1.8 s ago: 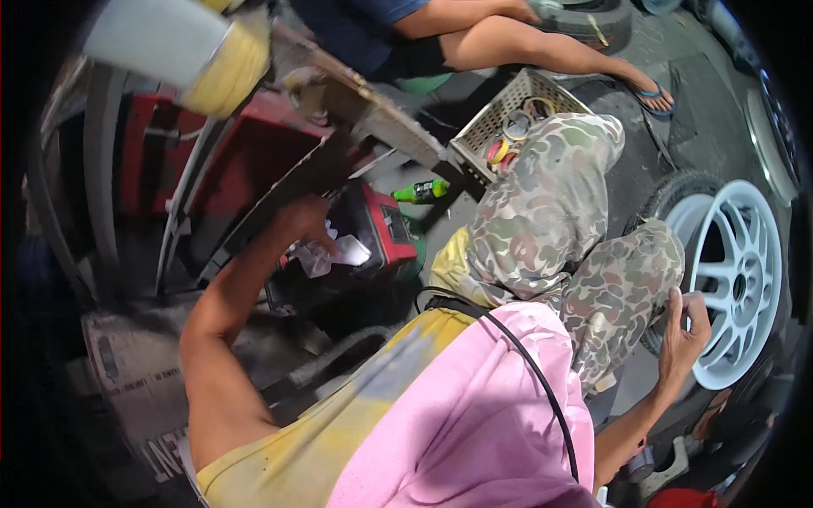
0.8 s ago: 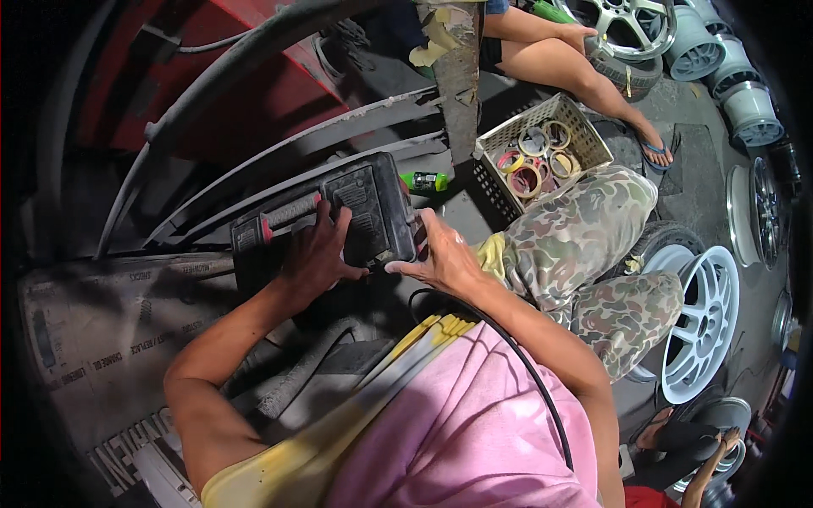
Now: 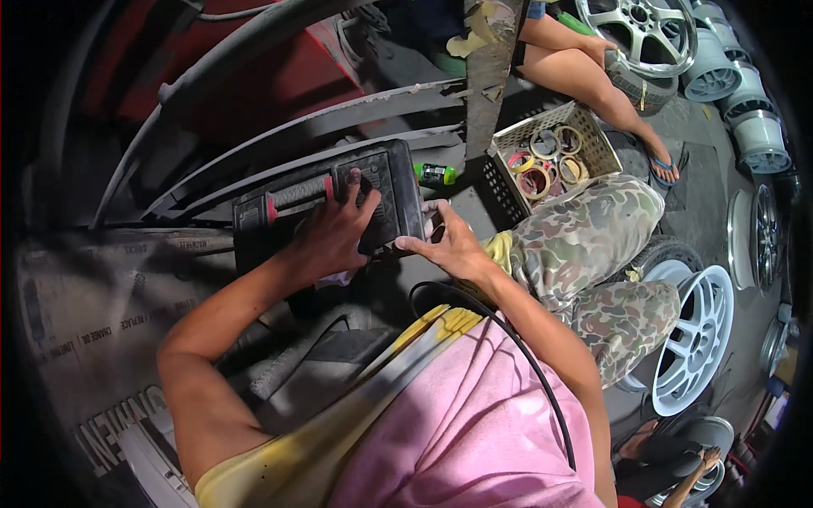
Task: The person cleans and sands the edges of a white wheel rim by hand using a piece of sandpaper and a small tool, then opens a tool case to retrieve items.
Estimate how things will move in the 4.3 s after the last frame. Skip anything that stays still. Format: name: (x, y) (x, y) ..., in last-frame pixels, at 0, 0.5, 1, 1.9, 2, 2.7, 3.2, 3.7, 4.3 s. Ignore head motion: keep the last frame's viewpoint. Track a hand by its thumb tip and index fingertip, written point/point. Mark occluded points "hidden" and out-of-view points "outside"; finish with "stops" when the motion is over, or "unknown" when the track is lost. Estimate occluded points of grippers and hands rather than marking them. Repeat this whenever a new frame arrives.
small white cloth: (333, 278) (333, 273) (326, 279) (298, 241) (298, 241) (306, 244) (302, 231) (293, 204) (275, 215)
left hand: (361, 258)/(369, 193) (366, 261)/(376, 200) (361, 258)/(373, 193) (313, 195)/(310, 168) (323, 185)/(312, 165) (332, 192)/(314, 170) (336, 177)/(321, 164) (332, 164)/(326, 163) (323, 223)/(351, 167)
right hand: (400, 243)/(425, 217) (401, 244)/(425, 216) (389, 239)/(423, 216) (385, 264)/(373, 246) (386, 266)/(371, 248) (399, 268)/(377, 245) (374, 253)/(362, 229) (342, 219)/(347, 189) (383, 219)/(392, 180)

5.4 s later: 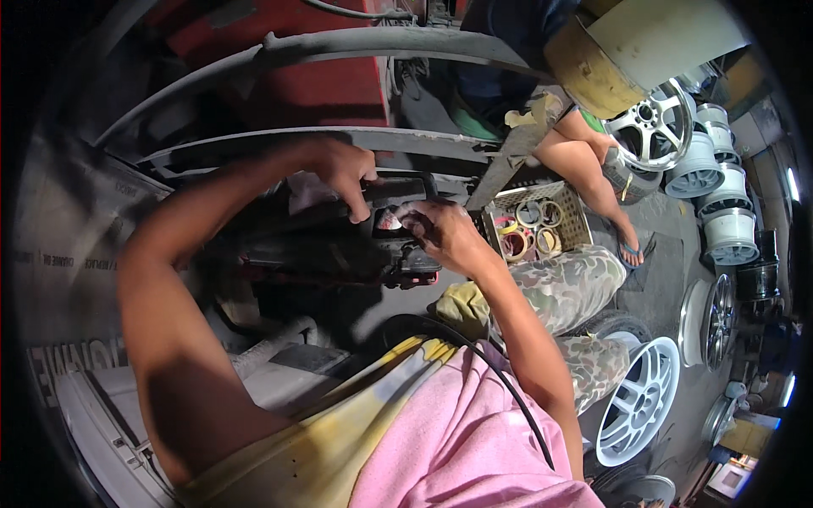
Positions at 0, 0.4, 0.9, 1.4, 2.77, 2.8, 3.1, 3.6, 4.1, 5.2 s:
black and red tool case: (340, 234) (340, 235) (336, 236) (345, 232) (454, 295) (454, 295) (454, 295) hidden hidden hidden
cut white tube of red putty: (390, 220) (385, 219) (407, 223) (454, 235) (589, 445) (579, 455) (476, 446) (467, 435) stops
left hand: (351, 218)/(349, 196) (353, 217)/(349, 197) (351, 212)/(347, 194) (350, 222)/(349, 197) (464, 254)/(477, 234) (479, 263)/(493, 245) (575, 333)/(590, 330) (591, 389)/(598, 391) (583, 384)/(590, 385) (605, 309)/(602, 305)
right hand: (414, 225)/(409, 210) (400, 223)/(399, 205) (413, 235)/(412, 214) (442, 246)/(446, 220) (569, 436)/(580, 430) (564, 447)/(572, 442) (472, 436)/(464, 441) (454, 447)/(461, 457) (420, 451)/(434, 478) outside

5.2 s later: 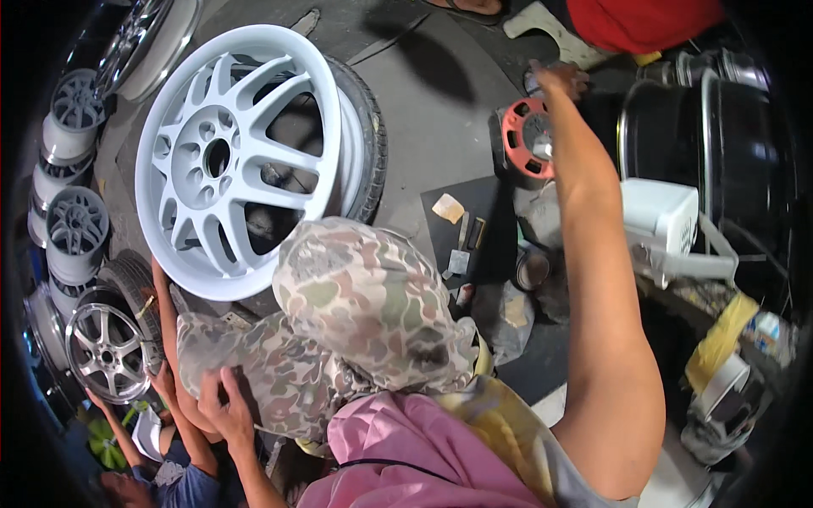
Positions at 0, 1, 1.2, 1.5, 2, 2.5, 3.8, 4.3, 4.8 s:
cut white tube of red putty: (465, 295) (465, 295) (465, 295) (465, 295) hidden hidden hidden hidden (443, 201)
small metal can: (541, 81) (464, 146) (469, 178) stops
round metal can lid: hidden (468, 141) (472, 174) (509, 197) (485, 233) stops
yellow-backed sandpaper piece: (459, 262) (459, 262) (459, 262) (459, 262) (455, 260) (445, 246) (342, 284) (347, 316) hidden
small flat metal scraper: (464, 231) (464, 231) (464, 231) (464, 231) (464, 231) hidden hidden hidden (465, 252)
left hand: (234, 369)/(235, 375) (266, 351)/(263, 354) (281, 349)/(276, 351) (283, 350)/(280, 348) (269, 367)/(270, 371) (431, 277)/(406, 239) (313, 278)/(310, 265) (343, 291)/(326, 290) (449, 263)/(452, 216)
right hand: (531, 63)/(576, 71) (453, 159)/(487, 117) (455, 186)/(486, 146) (492, 191)/(523, 181) (471, 266)/(462, 250) (443, 234)/(462, 227) (466, 247)/(466, 238) (455, 282)/(471, 276) (466, 251)/(475, 246)

